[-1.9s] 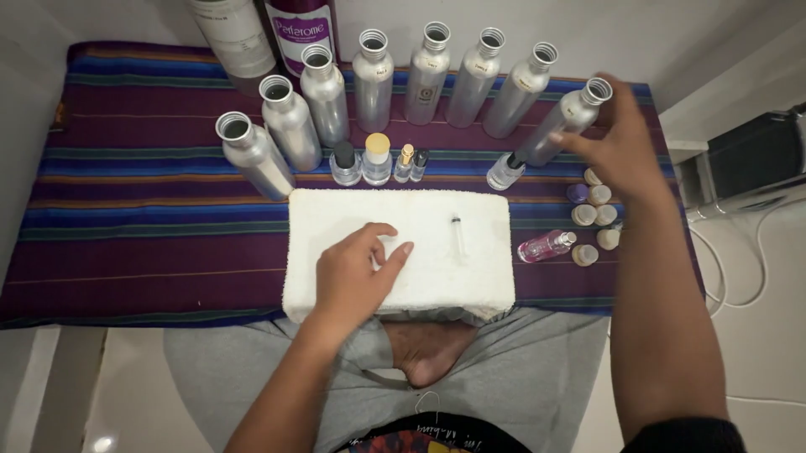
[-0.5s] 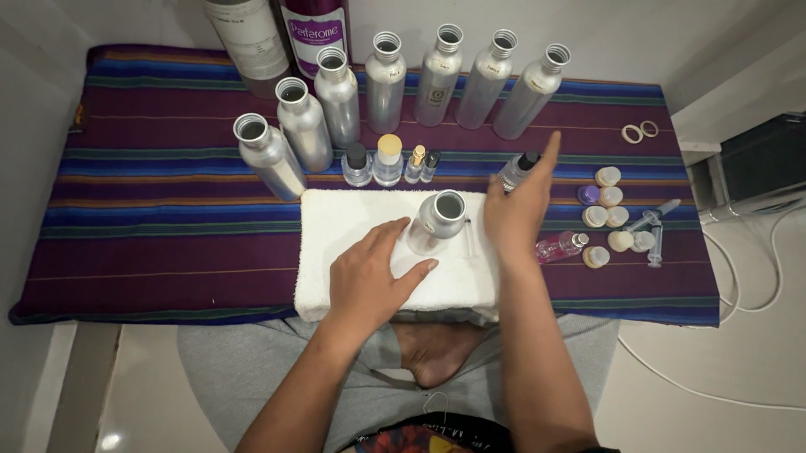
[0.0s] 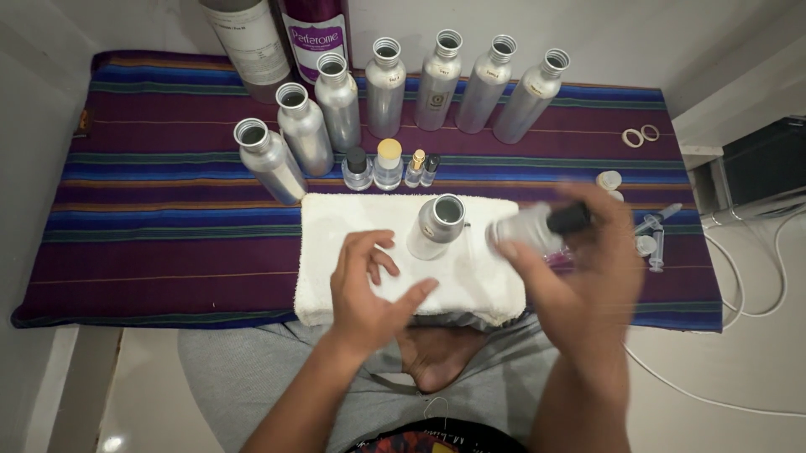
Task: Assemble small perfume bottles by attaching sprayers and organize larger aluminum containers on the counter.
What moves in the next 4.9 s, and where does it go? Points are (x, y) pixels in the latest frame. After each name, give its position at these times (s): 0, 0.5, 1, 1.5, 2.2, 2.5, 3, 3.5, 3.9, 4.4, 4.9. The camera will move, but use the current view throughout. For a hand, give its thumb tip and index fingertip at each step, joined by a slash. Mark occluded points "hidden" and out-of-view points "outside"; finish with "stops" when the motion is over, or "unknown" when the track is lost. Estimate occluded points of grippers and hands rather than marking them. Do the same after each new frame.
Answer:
ribbed glass perfume bottle: (521, 232) (464, 264) (443, 249) (436, 249) (405, 231) (409, 223) (414, 202) (421, 187) (424, 183) stops
black sprayer cap with tube: (569, 218) (522, 242) (495, 215) (551, 213) (510, 218) (504, 217) (502, 215) stops
left hand: (432, 283)/(392, 239) (481, 294)/(461, 233) (460, 275)/(440, 219) (454, 280)/(433, 223) (423, 251)/(407, 201) (421, 245)/(418, 196) (420, 232)/(409, 184) (426, 210)/(418, 147) (429, 202)/(427, 146) (429, 198)/(430, 142) (431, 193)/(433, 138)
right hand: (499, 241)/(561, 191) (500, 238)/(506, 239) (498, 268)/(499, 173) (553, 195)/(547, 194) (498, 218)/(505, 208) (501, 220)/(498, 208) (499, 219)/(495, 207) (498, 218)/(495, 207) (497, 217)/(495, 205) (493, 217)/(495, 204) (489, 218)/(489, 203)

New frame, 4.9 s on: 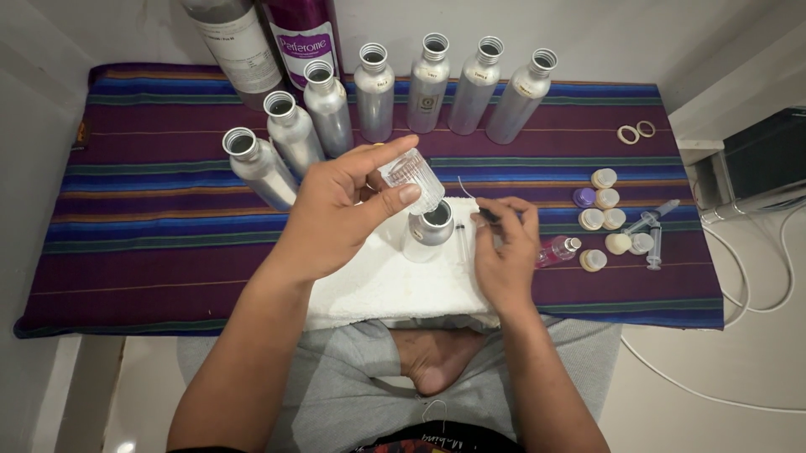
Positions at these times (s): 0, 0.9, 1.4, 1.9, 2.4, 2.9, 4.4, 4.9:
ribbed glass perfume bottle: (412, 181) (415, 180) (422, 184) (424, 189) (428, 195) (411, 199) (434, 280) (432, 288)
black sprayer cap with tube: (489, 215) (486, 215) (485, 215) (485, 214) (486, 214) (498, 209) (484, 282) (480, 293)
left hand: (415, 193)/(415, 139) (414, 187)/(424, 136) (420, 196)/(436, 141) (421, 200)/(443, 147) (428, 214)/(448, 153) (402, 213)/(399, 169) (426, 304)/(423, 256) (424, 313)/(419, 264)
right hand: (480, 217)/(479, 202) (477, 217)/(477, 204) (474, 218)/(477, 203) (473, 219)/(475, 203) (477, 216)/(478, 202) (489, 219)/(503, 198) (494, 303)/(502, 275) (482, 316)/(491, 286)

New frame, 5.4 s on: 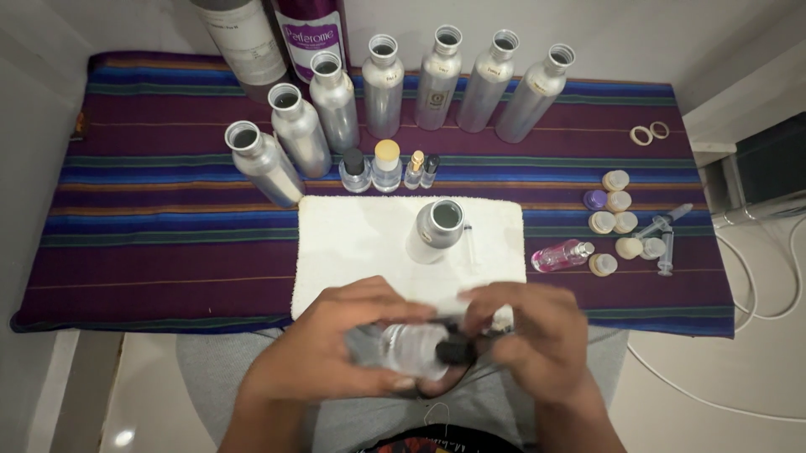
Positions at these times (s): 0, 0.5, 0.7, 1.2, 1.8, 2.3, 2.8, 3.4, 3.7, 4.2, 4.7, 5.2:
aluminum bottle: (437, 230) (462, 218) (552, 158) (563, 120) (576, 114) stops
ribbed glass perfume bottle: (413, 350) (379, 263) (404, 254) (418, 249) (418, 249) (418, 248) (477, 222) (538, 216) (539, 203) stops
black sprayer cap with tube: (455, 351) (388, 249) (421, 242) (432, 236) (432, 235) (432, 233) (511, 217) (560, 206) (562, 189) stops
pink perfume bottle: (562, 255) (562, 255) (562, 255) (562, 255) (562, 255) (562, 255) (562, 255) (562, 255) (562, 255) (562, 255) (565, 215) (564, 215)
left hand: (414, 388)/(434, 314) (397, 286)/(385, 238) (422, 270)/(414, 231) (436, 264)/(424, 227) (434, 260)/(425, 224) (432, 259)/(422, 224) (448, 275)/(422, 208) (444, 262)/(431, 221) stops
right hand: (500, 350)/(463, 303) (469, 220)/(488, 192) (574, 144)/(597, 128) (575, 96)/(597, 83) (592, 81)/(612, 81) (522, 180)/(538, 138) (502, 229)/(502, 206) (558, 208)/(569, 204) (555, 192)/(572, 187) (561, 251)/(606, 194) (539, 227)/(572, 218) (533, 226)/(578, 203)

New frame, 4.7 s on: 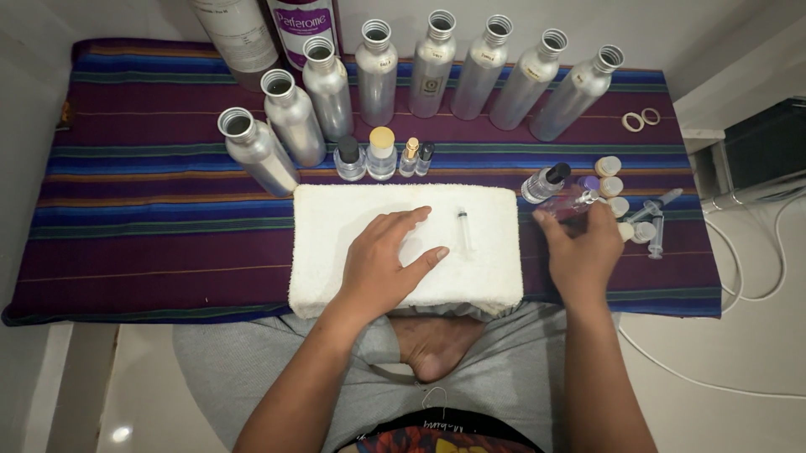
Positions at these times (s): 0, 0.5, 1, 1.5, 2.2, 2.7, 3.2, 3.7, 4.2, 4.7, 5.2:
smooth round glass perfume bottle: (350, 166) (350, 166) (353, 168) (355, 170) (420, 239) (430, 246) (429, 248) (434, 270) (425, 270) (434, 257) (433, 240)
wide black sprayer cap with tube: (348, 148) (348, 148) (351, 149) (354, 150) (432, 224) (439, 233) (441, 235) (454, 256) (449, 256) (465, 247) (470, 229)
aluminum bottle: (481, 69) (481, 69) (481, 69) (481, 69) (481, 69) (481, 69) (486, 82) (461, 177) (446, 202) (460, 208) (460, 208)
left hand: (443, 252)/(426, 212) (444, 253)/(427, 213) (407, 191)/(368, 137) (373, 180)/(340, 133) (441, 247)/(413, 195) (441, 260)/(424, 222) (445, 257)/(425, 222) (453, 283)/(445, 241) (443, 277)/(437, 237) (456, 272)/(437, 223) (460, 262)/(441, 205)
right hand: (540, 217)/(573, 208) (534, 216)/(579, 192) (534, 246)/(566, 237) (536, 247)/(563, 238) (535, 249)/(561, 239) (502, 177)/(518, 161) (489, 54)/(506, 24) (473, 169)/(494, 110) (444, 210)/(451, 153) (462, 252)/(473, 231) (480, 259)/(439, 211)

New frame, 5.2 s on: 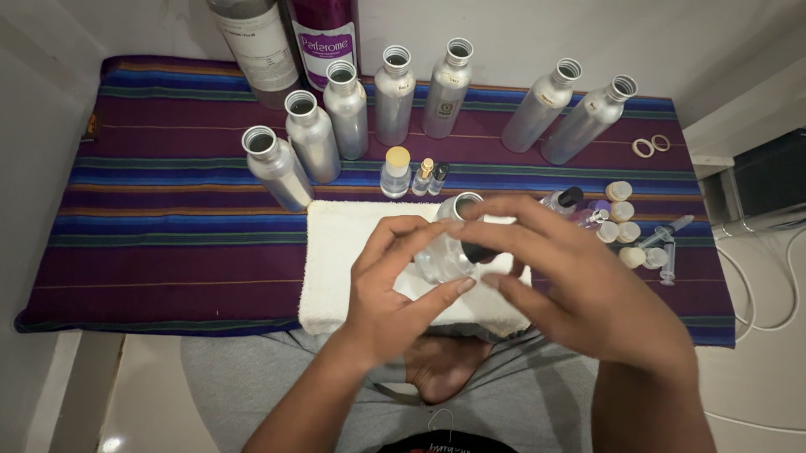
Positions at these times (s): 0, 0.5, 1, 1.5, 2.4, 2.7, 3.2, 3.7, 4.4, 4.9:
smooth round glass perfume bottle: (442, 257) (438, 250) (428, 224) (436, 213) (462, 186) stops
wide black sprayer cap with tube: (480, 248) (525, 224) (538, 189) (502, 204) (497, 209) stops
left hand: (468, 279)/(451, 223) (460, 274)/(439, 215) (449, 248)/(426, 194) (454, 244)/(432, 191) (476, 210)/(472, 155) (473, 202)/(468, 151) (478, 203)/(467, 149) (476, 206)/(468, 152) (479, 213)/(470, 153) (480, 217)/(471, 155)
right hand: (489, 277)/(451, 230) (513, 235)/(510, 204) (537, 192)/(557, 187) (497, 206)/(518, 193) (497, 207)/(523, 188) (497, 207)/(517, 188) (505, 209)/(522, 189) stops

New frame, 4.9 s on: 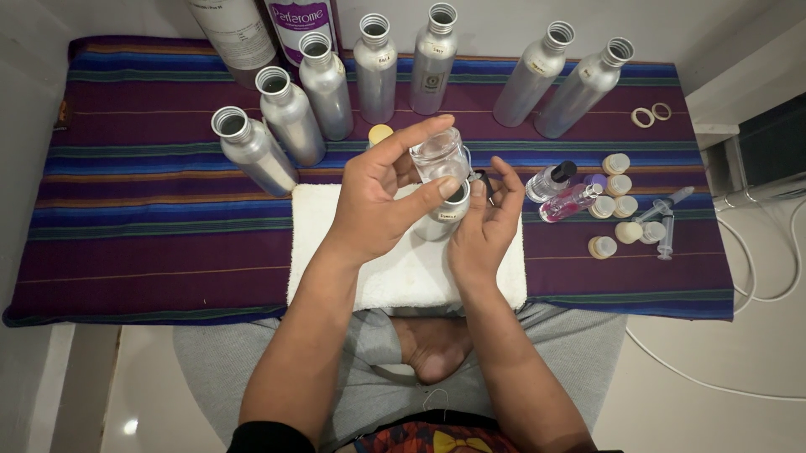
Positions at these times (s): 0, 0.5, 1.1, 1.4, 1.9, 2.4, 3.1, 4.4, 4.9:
smooth round glass perfume bottle: (440, 157) (444, 162) (446, 163) (447, 161) (447, 163) (452, 167) (456, 172) (397, 187) (403, 194)
wide black sprayer cap with tube: (481, 184) (480, 183) (481, 185) (481, 184) (481, 184) (482, 184) (485, 186) (518, 176) (497, 203)
left hand: (458, 187)/(446, 122) (462, 193)/(451, 126) (464, 195)/(455, 124) (465, 195)/(456, 122) (467, 196)/(456, 124) (468, 198)/(461, 131) (465, 198)/(472, 134) (413, 206)/(393, 156) (425, 220)/(398, 160)
right hand: (490, 184)/(507, 162) (488, 183)/(506, 161) (487, 185)/(505, 162) (487, 185)/(505, 162) (486, 186)/(505, 161) (488, 187)/(504, 162) (486, 187)/(503, 162) (505, 189)/(533, 164) (486, 215)/(502, 186)

